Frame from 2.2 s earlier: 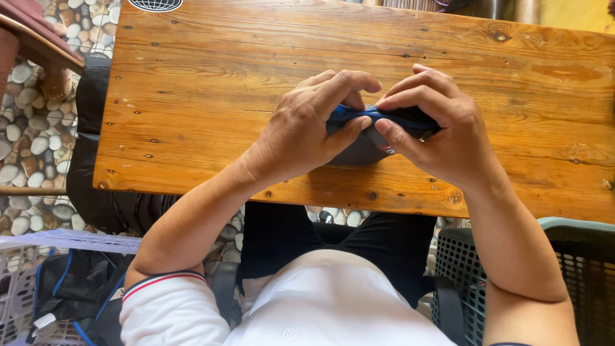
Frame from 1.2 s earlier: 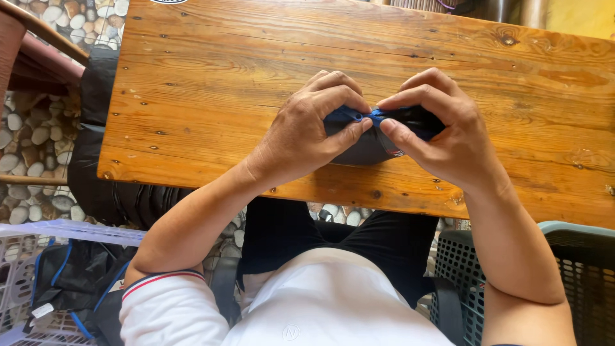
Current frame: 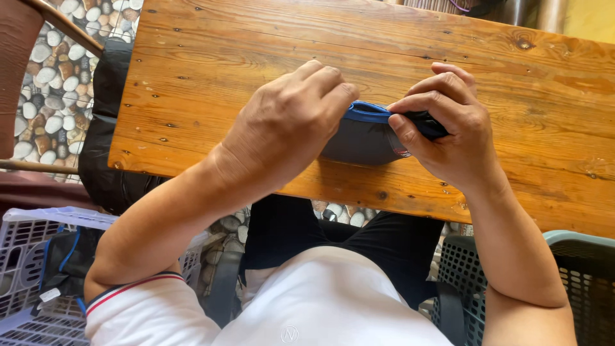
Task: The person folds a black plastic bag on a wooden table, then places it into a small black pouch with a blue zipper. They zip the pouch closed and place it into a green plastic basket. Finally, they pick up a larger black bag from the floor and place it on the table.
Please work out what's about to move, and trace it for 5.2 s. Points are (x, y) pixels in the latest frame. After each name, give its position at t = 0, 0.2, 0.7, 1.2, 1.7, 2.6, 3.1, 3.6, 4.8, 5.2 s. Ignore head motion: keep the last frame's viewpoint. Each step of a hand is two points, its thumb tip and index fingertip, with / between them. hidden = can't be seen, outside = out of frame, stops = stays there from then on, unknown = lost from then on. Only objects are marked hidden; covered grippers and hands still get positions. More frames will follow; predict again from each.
small black pouch with blue zipper: (373, 134) (374, 135) (377, 133) (374, 140) (383, 139) (396, 134) (399, 134) (400, 138) (412, 135) (414, 135)
left hand: (332, 103)/(344, 105) (327, 101)/(341, 106) (333, 102)/(346, 100) (354, 92)/(370, 102) (371, 88)/(380, 97) (380, 103)/(386, 98) (383, 104)/(390, 101) (395, 93)/(405, 93) (406, 104)/(411, 102) (405, 101)/(411, 99)
right hand: (391, 115)/(393, 114) (391, 114)/(392, 114) (391, 114)/(393, 113) (388, 117)/(391, 108) (392, 127)/(410, 107) (412, 128)/(411, 108) (417, 124)/(418, 116) (417, 115)/(419, 110) (427, 134)/(430, 120) (429, 123)/(442, 107)

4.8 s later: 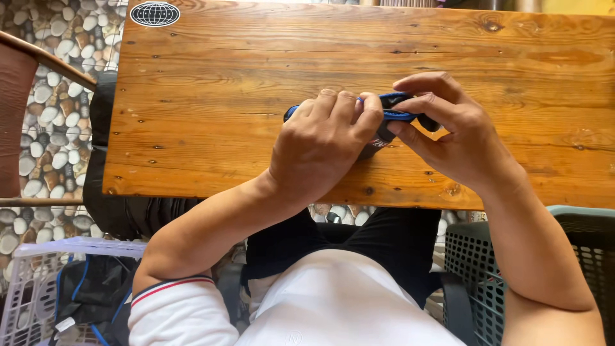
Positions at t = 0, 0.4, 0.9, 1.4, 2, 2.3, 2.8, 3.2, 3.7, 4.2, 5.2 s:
small black pouch with blue zipper: hidden hidden hidden hidden hidden hidden hidden (420, 118) (554, 100) (480, 91) (460, 98)
feather duster with green handle: hidden hidden outside outside outside outside outside outside outside outside (529, 99)
left hand: (363, 101)/(368, 98) (362, 99)/(368, 96) (373, 93)/(377, 93) (377, 97)/(382, 91) (377, 97)/(392, 95) (396, 94)/(404, 102) (369, 99)/(331, 38) (424, 103)/(405, 64) (428, 93)/(425, 65) (396, 65)/(379, 82) (429, 104)/(418, 79)
right hand: (394, 127)/(394, 113) (394, 116)/(403, 99) (395, 116)/(401, 108) (403, 121)/(407, 110) (399, 121)/(412, 85) (399, 126)/(397, 94) (434, 91)/(435, 78) (441, 90)/(444, 100) (500, 86)/(500, 98) (599, 124)/(614, 116) unknown

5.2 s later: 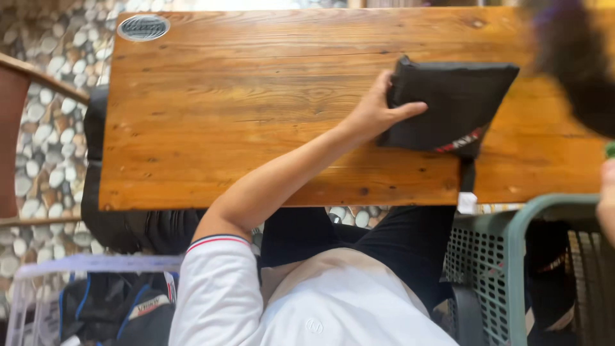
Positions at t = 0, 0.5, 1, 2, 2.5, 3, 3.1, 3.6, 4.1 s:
small black pouch with blue zipper: (446, 106) (479, 80) (521, 67) outside outside (593, 228) (595, 242) (543, 201) (543, 201)
feather duster with green handle: (518, 97) (469, 113) outside hidden hidden hidden hidden hidden hidden
left hand: (422, 106)/(409, 82) (372, 106)/(383, 104) (374, 103)/(401, 78) (501, 123)/(498, 125) (535, 178)/(522, 165) (516, 171)/(503, 173) (515, 172)/(500, 173) (471, 151)/(458, 149) (444, 146)/(437, 144)

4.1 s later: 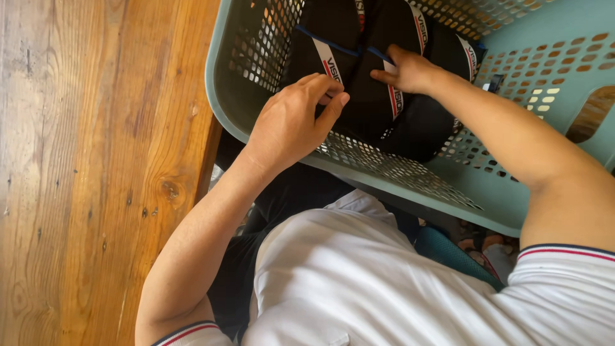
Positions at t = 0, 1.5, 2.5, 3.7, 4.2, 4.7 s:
large folded black plastic bag: hidden (113, 235) (113, 235) (77, 192) (78, 186) (78, 171)
left hand: (343, 97)/(340, 96) (161, 173)/(153, 167) (100, 215)/(111, 207) (81, 192)/(92, 186) (77, 189)/(100, 183) (84, 192)/(59, 204)
right hand: (372, 74)/(390, 64) (193, 172)/(179, 142) (56, 210)/(48, 200) (50, 205)/(37, 195) (47, 204)/(38, 192) (45, 207)/(39, 194)

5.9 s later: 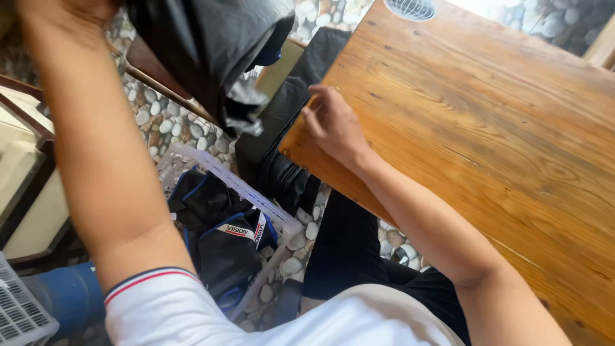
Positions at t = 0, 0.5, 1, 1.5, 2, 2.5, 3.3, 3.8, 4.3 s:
large folded black plastic bag: hidden (228, 96) (460, 111) outside outside (608, 204) outside (601, 183) (601, 183)
right hand: (303, 113)/(310, 92) (374, 115)/(347, 125) outside outside outside outside outside unknown

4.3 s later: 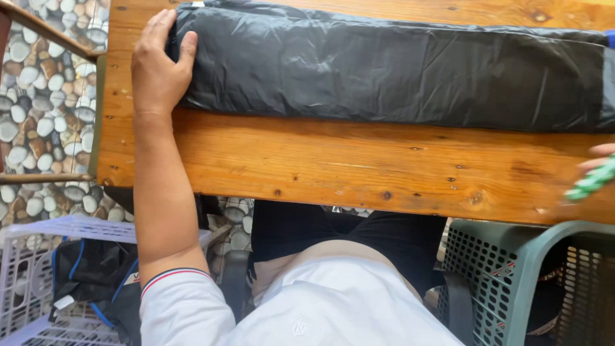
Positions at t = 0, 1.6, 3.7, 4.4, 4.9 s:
large folded black plastic bag: (394, 72) (390, 71) (383, 93) (386, 88) (386, 88)
left hand: (192, 33)/(175, 10) (273, 68)/(263, 4) (248, 148)/(267, 110) (263, 153)/(253, 97) (239, 132)/(205, 90)

